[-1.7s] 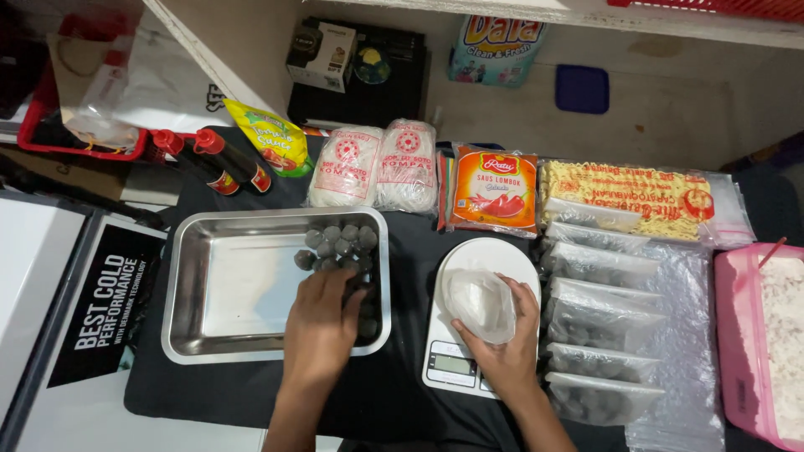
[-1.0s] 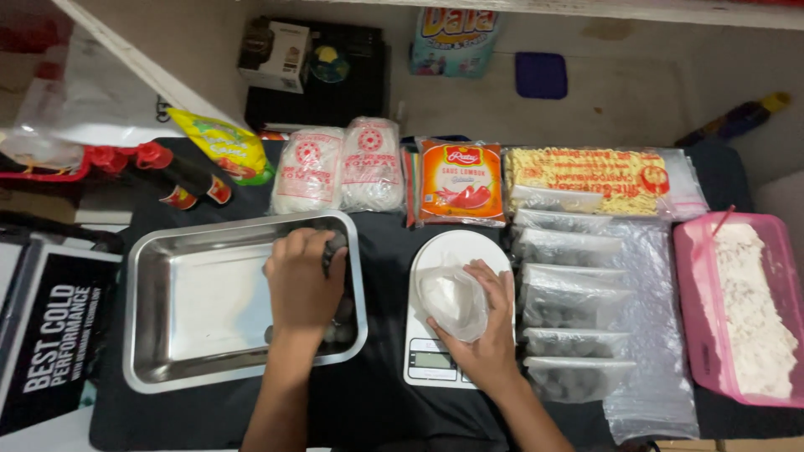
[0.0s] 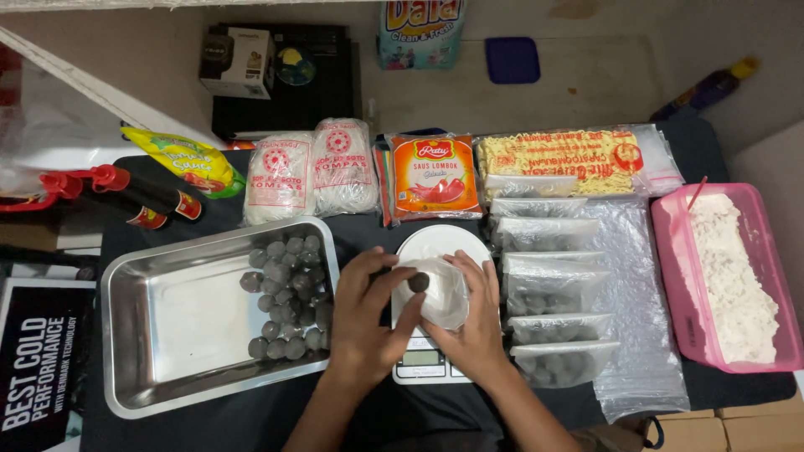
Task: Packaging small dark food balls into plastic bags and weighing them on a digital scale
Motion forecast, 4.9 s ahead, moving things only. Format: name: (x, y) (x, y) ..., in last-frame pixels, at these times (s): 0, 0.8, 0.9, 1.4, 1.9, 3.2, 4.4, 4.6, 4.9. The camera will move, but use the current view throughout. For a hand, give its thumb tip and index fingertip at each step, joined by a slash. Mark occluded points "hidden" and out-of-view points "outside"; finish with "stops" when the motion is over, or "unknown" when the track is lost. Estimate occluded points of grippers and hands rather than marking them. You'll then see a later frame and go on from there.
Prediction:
small dark food ball: (418, 282) (430, 282) (429, 282) (434, 290) stops
small dark food ball: hidden hidden hidden hidden (264, 281) (260, 283) (421, 302) (425, 302) (427, 282)
left hand: (419, 294)/(410, 270) (435, 293)/(427, 270) (433, 293)/(427, 271) (359, 286)/(365, 276) (273, 280)/(263, 266) (275, 279)/(257, 262) (438, 303)/(429, 280) (445, 298)/(436, 274) (433, 296)/(429, 277)
right hand: (420, 315)/(452, 263) (424, 313)/(452, 266) (426, 314)/(452, 265) (414, 315)/(452, 263) (414, 315)/(453, 264) (411, 317)/(452, 266) (435, 306)/(450, 268) (434, 309)/(450, 268) (427, 314)/(450, 270)

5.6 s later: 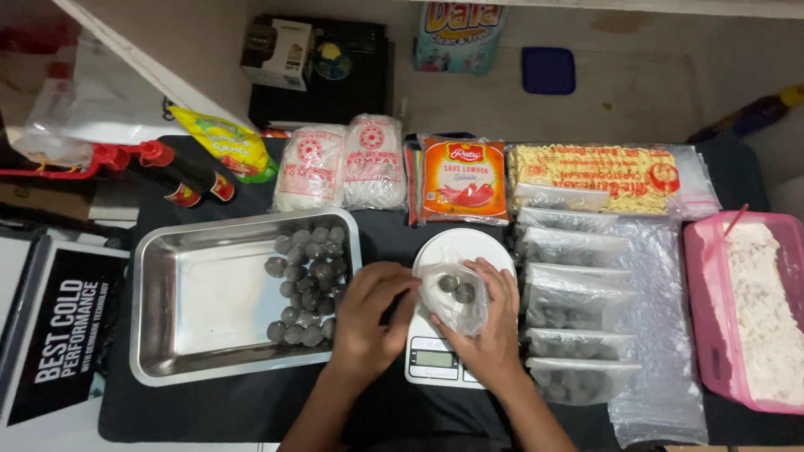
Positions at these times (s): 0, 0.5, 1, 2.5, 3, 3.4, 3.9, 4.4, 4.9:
small dark food ball: hidden (314, 326) (306, 318) (314, 318) (451, 297) (445, 297) stops
left hand: (411, 292)/(416, 280) (330, 311)/(333, 291) (331, 300)/(319, 280) (341, 295)/(328, 275) (454, 309)/(444, 286) (450, 309)/(443, 289) (447, 306)/(442, 288) (408, 297)/(406, 282) (278, 269)/(268, 255)

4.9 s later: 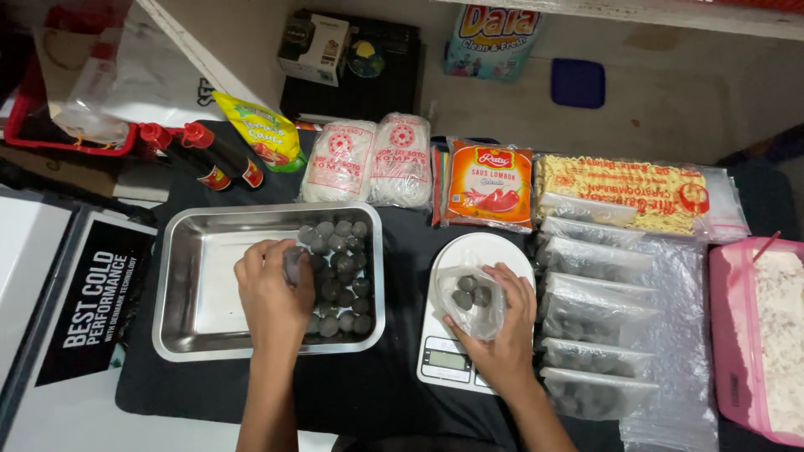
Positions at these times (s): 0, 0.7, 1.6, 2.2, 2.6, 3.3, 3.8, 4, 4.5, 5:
small dark food ball: (294, 257) (290, 242) (391, 268) (480, 310) stops
left hand: (303, 257)/(293, 242) (302, 249)/(281, 236) (400, 279)/(383, 258) (487, 321)/(479, 294) (486, 325)/(483, 303) (476, 318)/(473, 299) (366, 265)/(366, 255) (352, 265)/(342, 249) (352, 268)/(338, 256) (350, 262)/(335, 247)
right hand: (447, 317)/(493, 278) (447, 318)/(493, 276) (447, 318)/(494, 278) (474, 315)/(496, 278) (476, 317)/(497, 278) (468, 315)/(495, 279) (447, 319)/(494, 277) stops

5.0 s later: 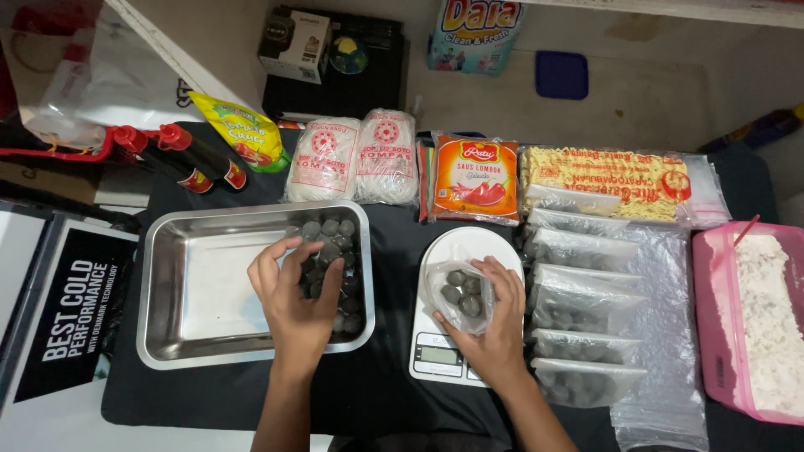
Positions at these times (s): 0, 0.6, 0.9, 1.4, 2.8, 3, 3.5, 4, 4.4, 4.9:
small dark food ball: (328, 254) (386, 280) (453, 296) (465, 287) (464, 286) (464, 286) (464, 286) (464, 286) (464, 286) hidden
small dark food ball: hidden hidden hidden hidden (304, 305) (300, 303) (302, 291) (326, 293) (426, 289) (451, 287)
left hand: (336, 262)/(320, 247) (395, 290)/(380, 269) (459, 306)/(451, 282) (466, 302)/(461, 280) (323, 304)/(307, 285) (319, 296)/(304, 276) (324, 278)/(306, 263) (348, 280)/(333, 263) (430, 300)/(418, 277) (453, 296)/(444, 272)
right hand: (437, 314)/(482, 272) (434, 316)/(480, 280) (451, 310)/(484, 275) (455, 310)/(484, 276) (436, 314)/(481, 276) (435, 315)/(482, 275) (435, 314)/(482, 276) (436, 314)/(486, 272) (438, 315)/(485, 266) (447, 313)/(485, 266)

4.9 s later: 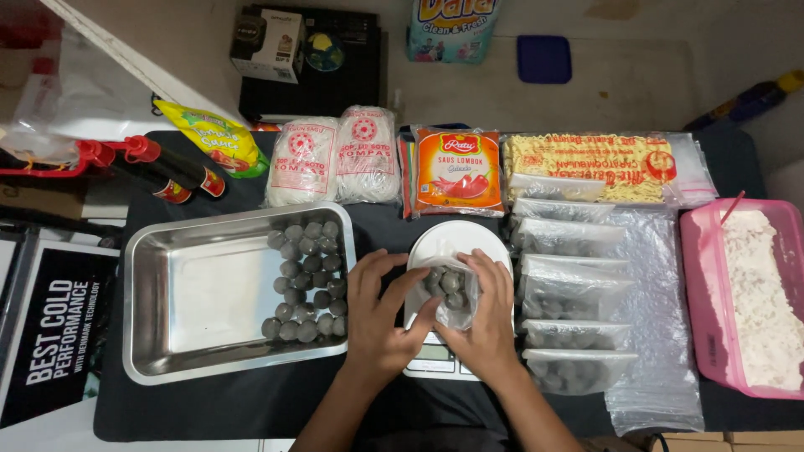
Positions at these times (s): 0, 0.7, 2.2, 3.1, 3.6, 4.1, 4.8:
small dark food ball: hidden hidden (308, 285) (430, 291) (459, 305) stops
left hand: (435, 294)/(424, 271) (407, 288)/(402, 272) (322, 279)/(310, 261) (432, 303)/(424, 280) (458, 316)/(456, 298) (438, 306)/(438, 291) (345, 276)/(339, 259)
right hand: (433, 310)/(467, 261) (422, 314)/(466, 268) (424, 311)/(467, 274) (435, 311)/(469, 272) (450, 309)/(469, 273) (437, 306)/(470, 272) (423, 311)/(468, 271)

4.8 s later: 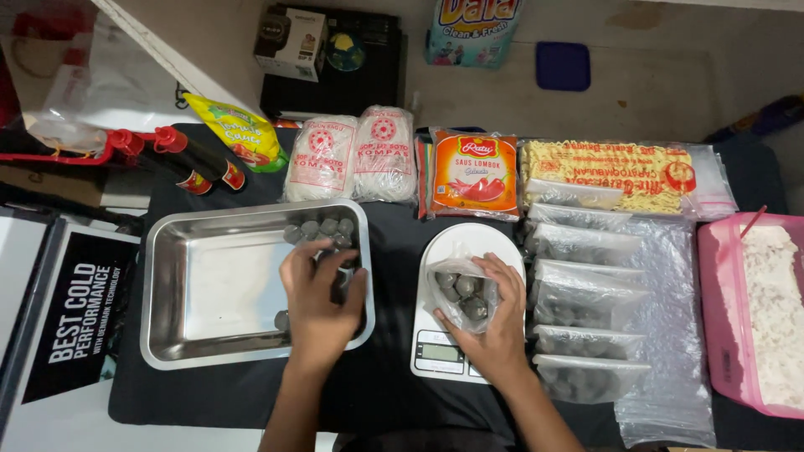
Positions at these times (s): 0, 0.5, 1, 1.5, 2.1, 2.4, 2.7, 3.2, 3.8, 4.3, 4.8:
small dark food ball: hidden (320, 260) (332, 253) (396, 273) (463, 293) (464, 293) (459, 295) stops
left hand: (360, 272)/(355, 255) (324, 267)/(314, 251) (337, 265)/(325, 250) (401, 283)/(385, 261) (463, 305)/(455, 281) (464, 304)/(460, 280) (464, 306)/(462, 280) (463, 304)/(461, 280) (438, 290)/(432, 266) (327, 260)/(317, 239) (331, 264)/(318, 250)
right hand: (436, 310)/(484, 272) (437, 311)/(484, 273) (436, 311)/(483, 273) (437, 311)/(483, 271) (458, 306)/(484, 273) (459, 306)/(484, 273) (459, 308)/(483, 273) (458, 306)/(484, 273) (439, 312)/(484, 270) stops

